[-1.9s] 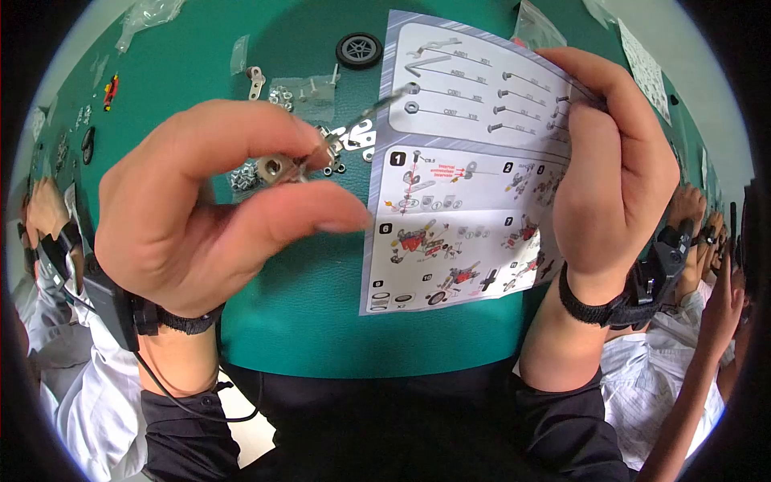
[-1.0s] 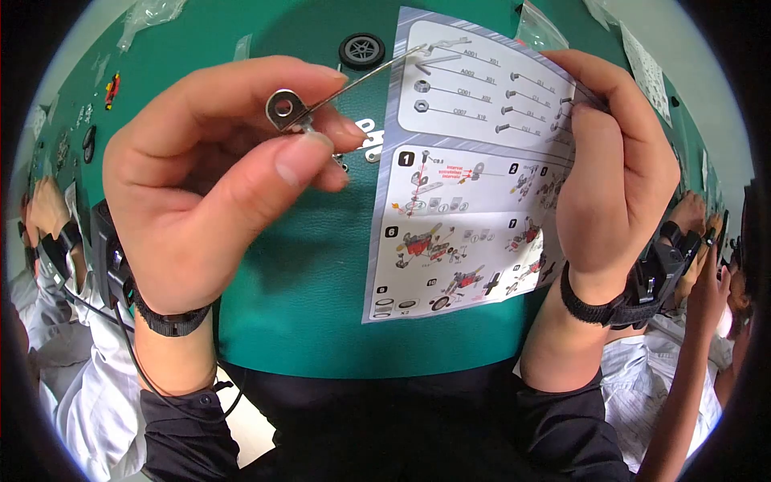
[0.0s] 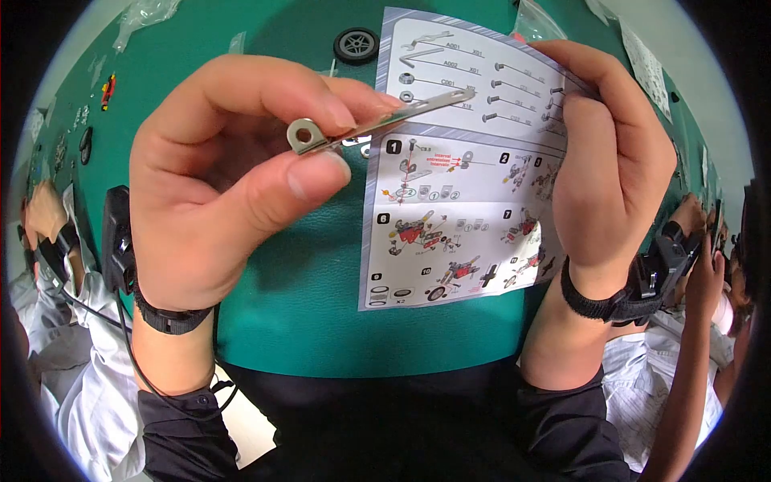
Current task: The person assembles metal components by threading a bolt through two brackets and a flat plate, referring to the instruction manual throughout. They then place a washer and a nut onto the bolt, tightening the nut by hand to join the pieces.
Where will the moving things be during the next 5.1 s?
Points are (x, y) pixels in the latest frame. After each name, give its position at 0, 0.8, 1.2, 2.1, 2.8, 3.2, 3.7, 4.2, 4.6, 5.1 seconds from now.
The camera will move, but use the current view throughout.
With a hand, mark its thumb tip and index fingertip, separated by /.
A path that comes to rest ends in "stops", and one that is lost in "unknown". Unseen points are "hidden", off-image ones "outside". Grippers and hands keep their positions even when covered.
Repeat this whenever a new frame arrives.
instruction sheet: (470, 166) (475, 186) (475, 186) (475, 186) (475, 186) (475, 186) (475, 186) (465, 179) (463, 167) (446, 157)
long metal strip with bolted U-bracket: (343, 136) (381, 146) (496, 26) (482, 37) (471, 39) (486, 39) (467, 59) (507, 23) (548, 18) (539, 18)
small L-shaped metal bracket: (244, 74) (244, 74) (244, 74) (244, 74) (236, 74) (232, 75) (406, 216) (351, 206) (333, 201) (305, 162)
left hand: (326, 180)/(319, 112) (358, 168)/(368, 122) (349, 156)/(364, 57) (190, 105)/(184, 67) (239, 86)/(238, 72) (210, 61)/(217, 61) (406, 187)/(389, 192) (328, 160)/(318, 152) (304, 160)/(298, 146) (264, 123)/(274, 122)
right hand: (589, 100)/(545, 50) (445, 151)/(423, 115) (511, 75)/(507, 39) (501, 74)/(495, 48) (495, 75)/(490, 50) (511, 77)/(505, 52) (496, 80)/(494, 81) (532, 54)/(519, 49) (567, 51)/(556, 33) (562, 56)/(550, 35)

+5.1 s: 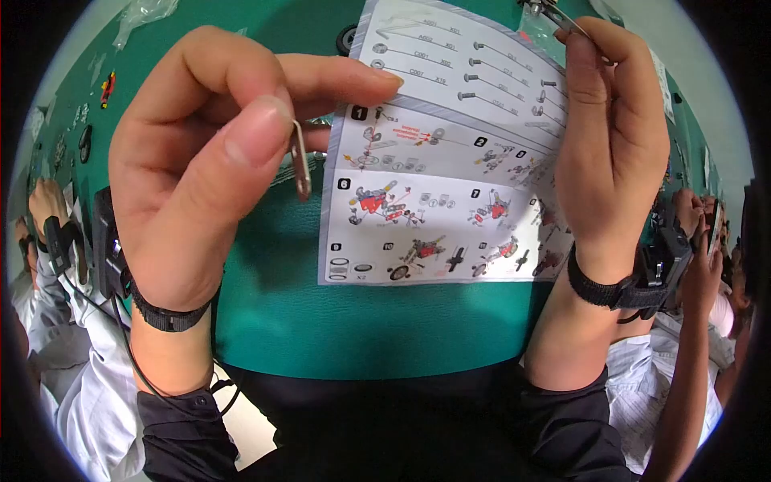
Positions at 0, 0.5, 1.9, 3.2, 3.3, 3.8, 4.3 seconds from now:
instruction sheet: (455, 157) (462, 159) (456, 189) stops
long metal strip with bolted U-bracket: (552, 12) (564, 14) (496, 48) (403, 120) (402, 115) (416, 74) (491, 48)
small L-shaped metal bracket: (300, 161) (320, 170) (348, 142) hidden hidden (378, 118) (403, 142)
left hand: (252, 117)/(266, 117) (272, 117)/(287, 118) (296, 108)/(294, 69) (338, 153)/(280, 101) (323, 160)/(285, 155) (353, 136)/(359, 104) (385, 148)/(383, 165)
right hand: (576, 52)/(563, 30) (583, 50)/(575, 26) (532, 101)/(509, 58) (459, 152)/(405, 142) (451, 156)/(393, 142) (467, 133)/(413, 85) (515, 73)/(512, 66)

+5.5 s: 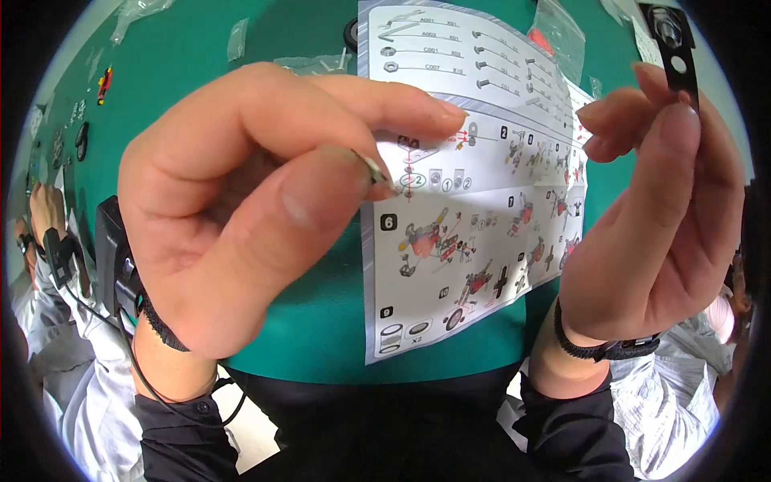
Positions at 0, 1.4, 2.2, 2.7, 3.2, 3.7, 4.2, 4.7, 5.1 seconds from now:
instruction sheet: (488, 169) (427, 245) stops
long metal strip with bolted U-bracket: (676, 54) (401, 107) (316, 282) (495, 48) (439, 89) (426, 100) (415, 113) (405, 117) (404, 129)
short flat metal plate: (258, 78) (258, 78) hidden hidden (371, 121) (372, 175) (394, 152) stops
left hand: (308, 160)/(326, 174) (216, 90)/(211, 81) (243, 82)/(238, 66) (235, 64)/(228, 54) (283, 128)/(295, 93) (281, 149)/(304, 122) (305, 138)/(328, 104) (304, 147)/(329, 90) (300, 138)/(335, 69)
right hand: (685, 135)/(642, 62) (458, 122)/(431, 113) (380, 275)/(365, 265) (526, 87)/(504, 75) (497, 127)/(470, 89) (497, 143)/(464, 91) (486, 154)/(457, 102) (469, 162)/(441, 114) (473, 164)/(441, 123)

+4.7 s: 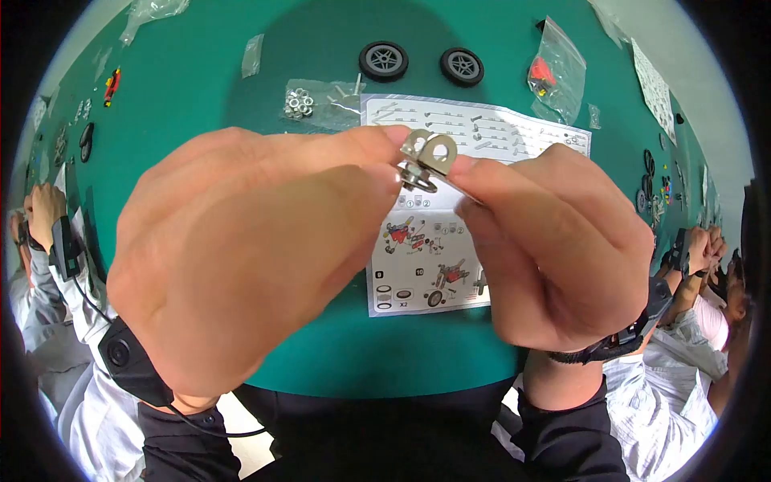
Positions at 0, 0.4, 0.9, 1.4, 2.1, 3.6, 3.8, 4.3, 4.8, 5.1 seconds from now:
instruction sheet: (448, 214) (448, 214) (448, 214) (448, 214) (448, 214) (523, 188) (551, 145) (594, 149) (605, 150) (609, 155)
long metal strip with bolted U-bracket: (438, 163) (435, 172) (435, 175) (454, 188) hidden (613, 88) (652, 154) (645, 220) (662, 243) (661, 257)
short flat metal plate: (417, 182) (417, 187) (427, 191) hidden hidden hidden hidden (621, 232) (634, 257) (631, 271)
left hand: (340, 184)/(381, 140) (333, 172)/(385, 117) (354, 180)/(428, 139) (372, 198)/(457, 160) (363, 218)/(456, 175) (427, 146)/(383, 30) (354, 93)/outside (280, 215)/(291, 110) (312, 248)/(344, 44) (307, 273)/(325, 43)
right hand: (486, 200)/(471, 162) (488, 200)/(468, 168) (467, 208)/(457, 180) (469, 218)/(487, 212) (469, 229)/(475, 222) (609, 112)/(626, 108) (650, 179)/(664, 163) (627, 221)/(646, 191) (662, 258)/(661, 211) (659, 279)/(650, 226)

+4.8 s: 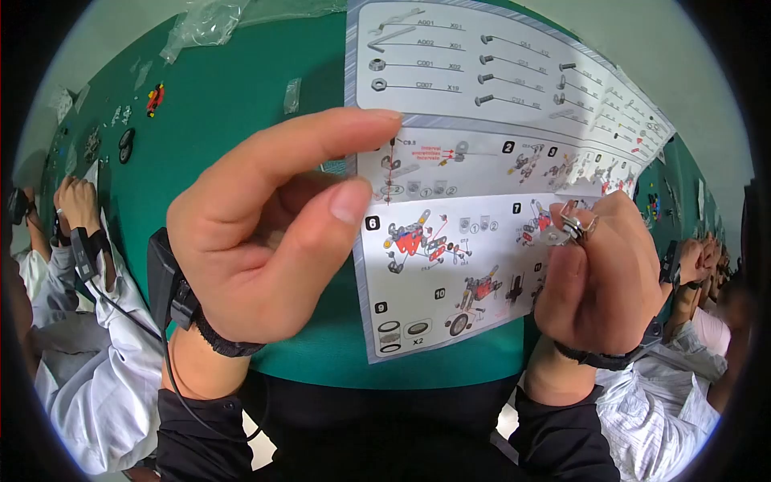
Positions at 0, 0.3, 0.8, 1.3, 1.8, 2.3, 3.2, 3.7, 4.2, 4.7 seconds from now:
instruction sheet: (500, 169) (502, 171) (501, 172) (501, 177) (502, 175) (502, 176) (503, 179) (502, 178) (490, 225) (483, 233)
long metal strip with bolted U-bracket: (576, 225) (575, 234) (572, 242) (557, 239) (546, 242) (546, 240) (550, 241) (544, 238) (549, 212) (543, 184)
short flat metal plate: (554, 237) (552, 246) (550, 256) (532, 253) (521, 256) (520, 256) (524, 255) (519, 253) (530, 221) (528, 186)
left hand: (352, 219)/(370, 127) (349, 231)/(362, 125) (353, 247)/(360, 121) (354, 244)/(366, 124) (351, 240)/(355, 116) (345, 240)/(354, 117) (343, 232)/(347, 110) (347, 230)/(352, 115) (416, 228)/(440, 181) (303, 115)/(304, 91)
right hand: (577, 236)/(572, 203) (572, 247)/(567, 216) (569, 260)/(572, 222) (554, 253)/(554, 220) (543, 249)/(546, 217) (542, 247)/(545, 220) (545, 251)/(548, 220) (539, 245)/(540, 221) (553, 221)/(549, 203) (534, 191)/(544, 179)

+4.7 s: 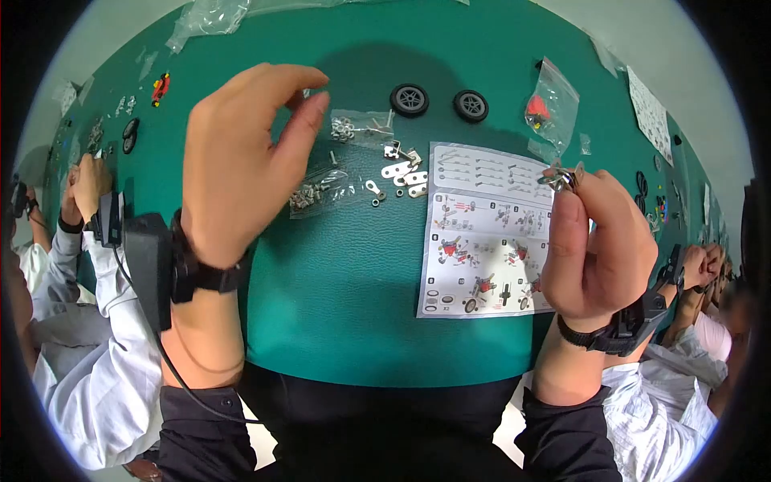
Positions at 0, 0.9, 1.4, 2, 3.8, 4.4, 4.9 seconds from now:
long metal strip with bolted U-bracket: (564, 180) (532, 174) (532, 174) (531, 173) (523, 172) stops
short flat metal plate: (548, 181) (517, 178) (516, 177) (515, 177) (509, 176) stops
small clear bag of nuts: (360, 128) (361, 129) (350, 138) (338, 148) (344, 138) (338, 120) hidden
left hand: (319, 102)/(321, 78) (352, 141)/(349, 113) (335, 120)/(326, 118) (333, 153)/(328, 136) (335, 143)/(348, 118) (329, 135)/(335, 107) (361, 161)/(370, 140)
right hand: (554, 186)/(565, 175) (529, 189)/(538, 182) (530, 187)/(539, 180) (528, 187)/(535, 181) (529, 192)/(530, 179) (524, 191)/(526, 178) unknown

